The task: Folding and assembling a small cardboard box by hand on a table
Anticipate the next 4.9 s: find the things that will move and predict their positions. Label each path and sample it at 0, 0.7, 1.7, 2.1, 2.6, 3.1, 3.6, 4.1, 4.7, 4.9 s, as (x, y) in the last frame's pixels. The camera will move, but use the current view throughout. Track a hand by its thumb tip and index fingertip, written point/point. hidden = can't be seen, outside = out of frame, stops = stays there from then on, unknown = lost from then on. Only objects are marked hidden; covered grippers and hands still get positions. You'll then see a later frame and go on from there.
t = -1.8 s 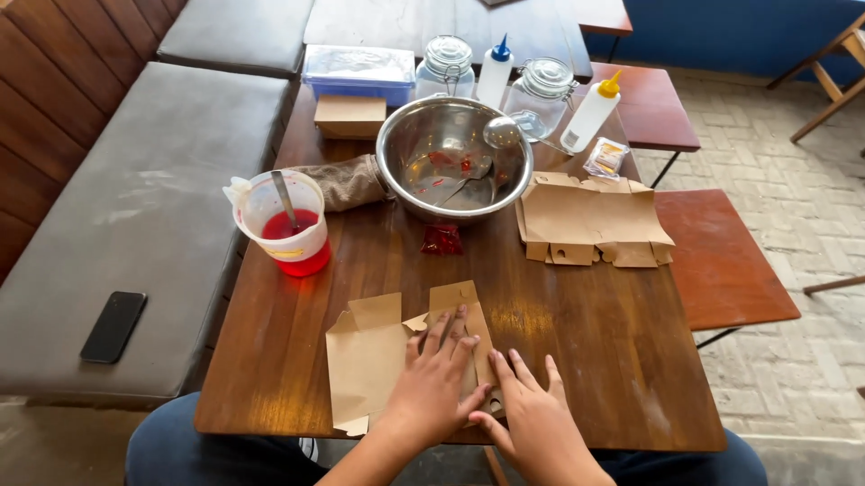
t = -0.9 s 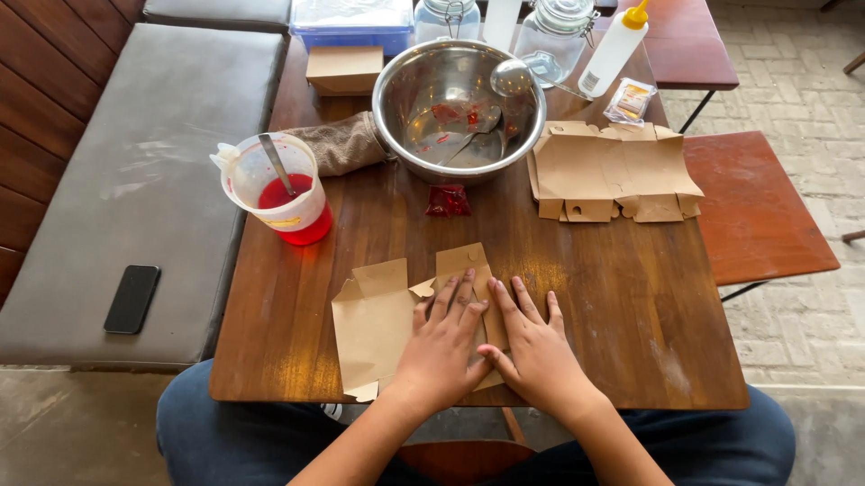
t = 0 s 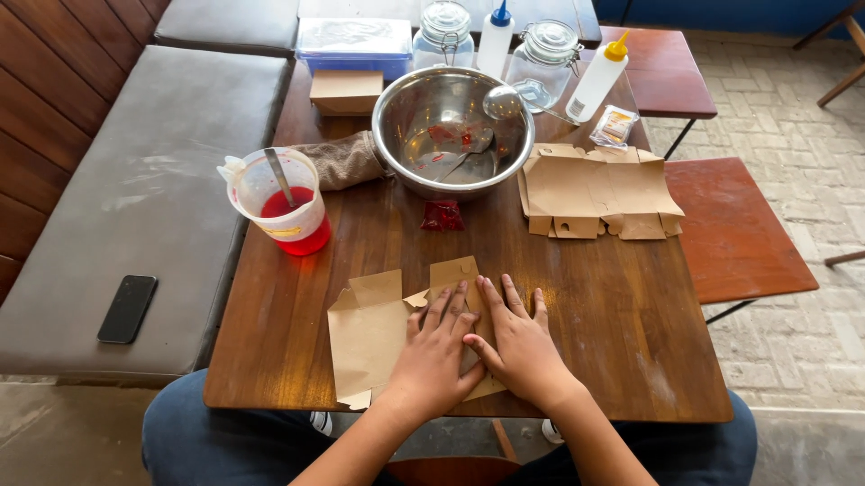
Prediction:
flat brown cardboard box blank: (409, 333) (413, 335) (419, 336) (418, 338) (428, 330) (424, 337) (413, 337) stops
left hand: (488, 362)/(478, 317) (492, 359)/(478, 315) (493, 360)/(478, 315) (493, 362)/(477, 317) (239, 61)/outside (401, 194)/(358, 199) (477, 356)/(465, 293) (480, 369)/(477, 305) stops
right hand: (463, 334)/(482, 280) (471, 391)/(495, 327) (499, 342)/(488, 304) (493, 321)/(481, 287) (498, 314)/(486, 283) (492, 320)/(484, 286) (490, 339)/(484, 297) (477, 289)/(486, 249) (481, 311)/(495, 265) (490, 343)/(496, 292)

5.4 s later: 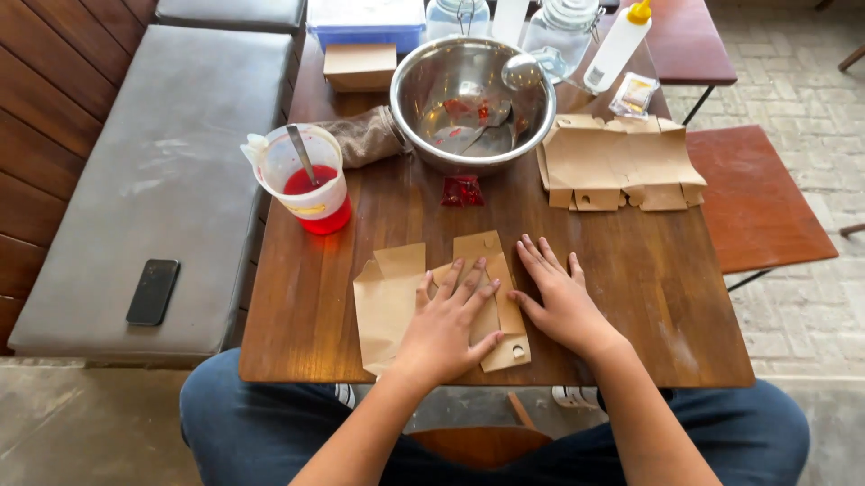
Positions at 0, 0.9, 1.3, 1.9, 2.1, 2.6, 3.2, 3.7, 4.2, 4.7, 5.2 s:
left hand: (503, 337)/(499, 285) (504, 334)/(499, 281) (504, 336)/(496, 282) (503, 335)/(491, 280) (504, 335)/(491, 282) (510, 352)/(496, 278) (508, 357)/(496, 282) (503, 356)/(491, 283) (501, 340)/(494, 281) stops
right hand: (509, 295)/(517, 245) (514, 326)/(517, 276) (508, 319)/(508, 266) (503, 304)/(509, 251) (510, 331)/(517, 276) (502, 328)/(516, 273) (516, 333)/(515, 294) (514, 323)/(510, 286) (503, 312)/(504, 269) (509, 377)/(521, 320) (496, 298)/(501, 256)

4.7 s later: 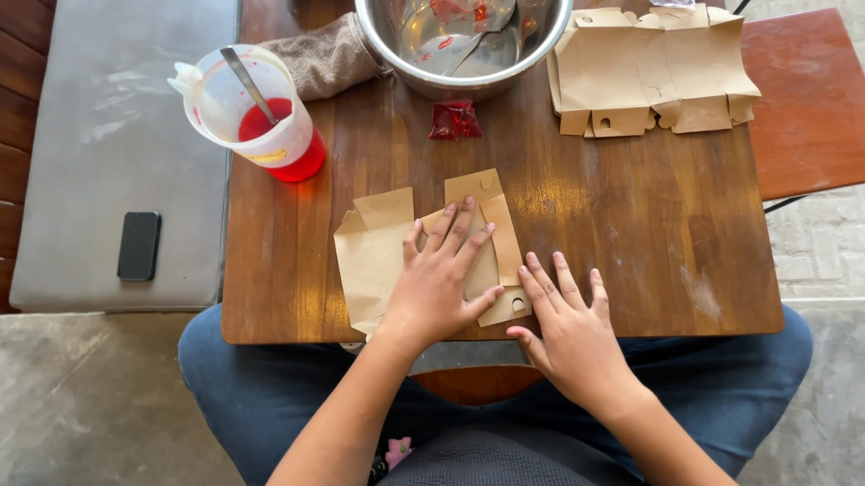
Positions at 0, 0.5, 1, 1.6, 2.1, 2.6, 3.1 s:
right hand: (507, 331)/(521, 270) (494, 245)/(500, 196) (501, 313)/(513, 253) (498, 259)/(505, 206) (503, 322)/(515, 259) (503, 267)/(505, 215) (508, 306)/(512, 249)

